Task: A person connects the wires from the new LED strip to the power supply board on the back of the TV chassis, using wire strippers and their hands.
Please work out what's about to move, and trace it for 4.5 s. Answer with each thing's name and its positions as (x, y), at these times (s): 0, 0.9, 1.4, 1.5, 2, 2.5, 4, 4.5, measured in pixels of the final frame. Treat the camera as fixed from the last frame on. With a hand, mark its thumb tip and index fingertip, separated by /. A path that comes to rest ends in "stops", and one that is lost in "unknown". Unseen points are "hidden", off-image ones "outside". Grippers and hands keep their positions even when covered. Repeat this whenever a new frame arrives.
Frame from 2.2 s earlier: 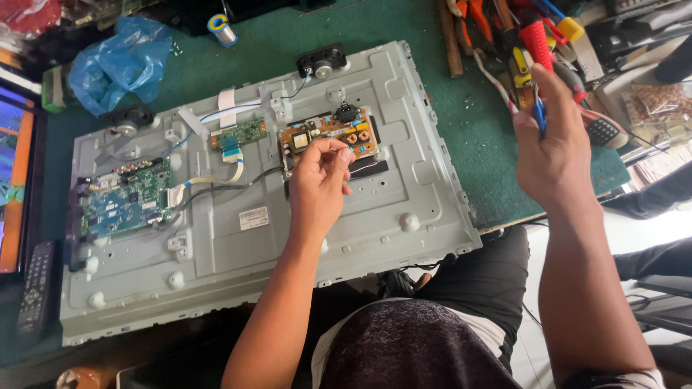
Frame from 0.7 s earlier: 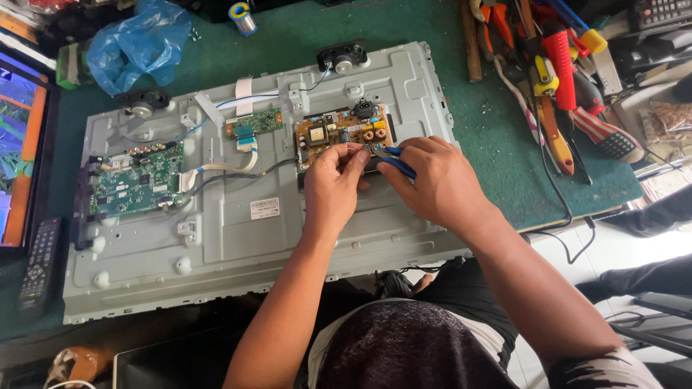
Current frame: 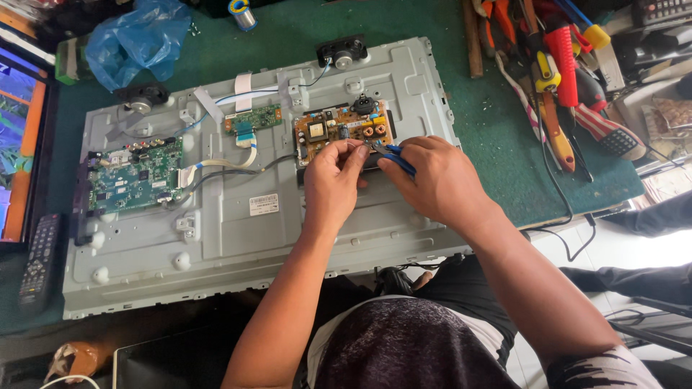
blue-handled wire cutters: (396, 158) (480, 141) (527, 132) (532, 134) (505, 145) (476, 156) (396, 161) (522, 69)
right hand: (390, 168)/(410, 176) (430, 120)/(445, 146) (516, 142)/(539, 131) (523, 145)/(525, 115) (538, 137)/(536, 102) (454, 161)/(470, 163) (390, 171)/(407, 180) (523, 77)/(516, 116)

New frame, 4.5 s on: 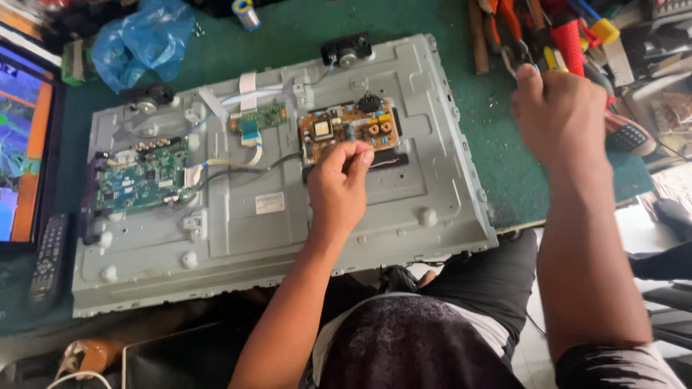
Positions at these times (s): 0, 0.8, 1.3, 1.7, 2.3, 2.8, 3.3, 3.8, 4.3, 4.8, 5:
blue-handled wire cutters: (527, 71) (499, 138) stops
thin LED strip wires: (370, 151) (346, 156) (371, 149) (374, 150) (378, 151) (380, 153) (382, 150) (383, 153) stops
left hand: (366, 163)/(369, 162) (337, 161)/(341, 162) (365, 155)/(366, 151) (372, 158)/(373, 154) (374, 158)/(374, 156) (376, 158)/(373, 159) (381, 162)/(378, 162) (381, 167)/(381, 165) (378, 167)/(380, 164) (373, 170)/(376, 168) (374, 169)/(376, 169)
right hand: (528, 79)/(520, 118) (377, 164)/(383, 158) (384, 161)/(384, 153) (382, 161)/(381, 155) (385, 163)/(386, 157) (391, 168)/(386, 146) (393, 156)/(391, 154) (394, 154)/(395, 158) (394, 154)/(397, 155) (402, 161)/(392, 159) (403, 158)/(388, 158)

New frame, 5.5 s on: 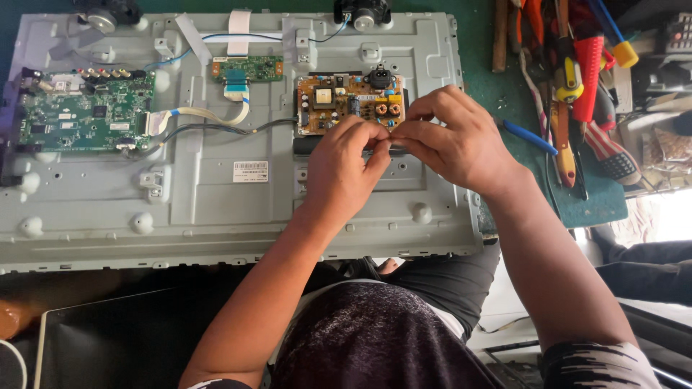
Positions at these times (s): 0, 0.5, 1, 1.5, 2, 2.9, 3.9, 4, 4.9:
thin LED strip wires: (389, 137) (389, 138) (390, 132) (389, 133) (394, 130) (398, 129) (399, 132) (397, 133) (407, 133)
right hand: (400, 136)/(399, 137) (413, 130)/(410, 118) (408, 132)/(402, 138) (395, 136)/(397, 139) (414, 132)/(407, 133) (413, 132)/(410, 124) (419, 128)/(412, 135) (417, 130)/(411, 139) (427, 134)/(425, 142)

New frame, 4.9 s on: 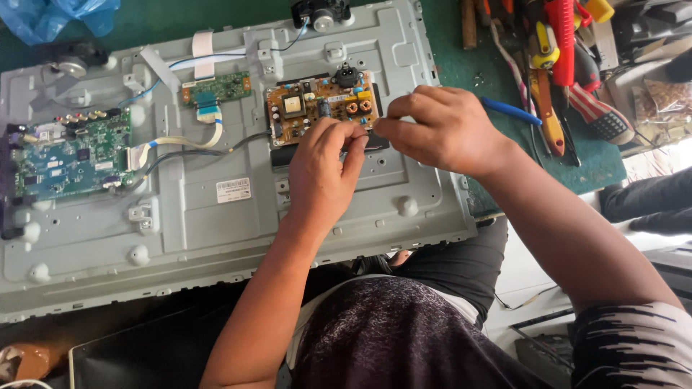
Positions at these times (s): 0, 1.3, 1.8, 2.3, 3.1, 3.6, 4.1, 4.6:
left hand: (365, 143)/(361, 142) (365, 143)/(364, 143) (365, 143)/(361, 141) (364, 144)/(362, 143) (363, 142)/(359, 139) (356, 139)/(357, 137) stops
right hand: (387, 127)/(388, 136) (374, 134)/(379, 143) (386, 130)/(383, 135) (373, 127)/(374, 141) (368, 130)/(372, 130) (368, 123)/(377, 131) (372, 132)/(370, 121) (371, 129)/(371, 130)

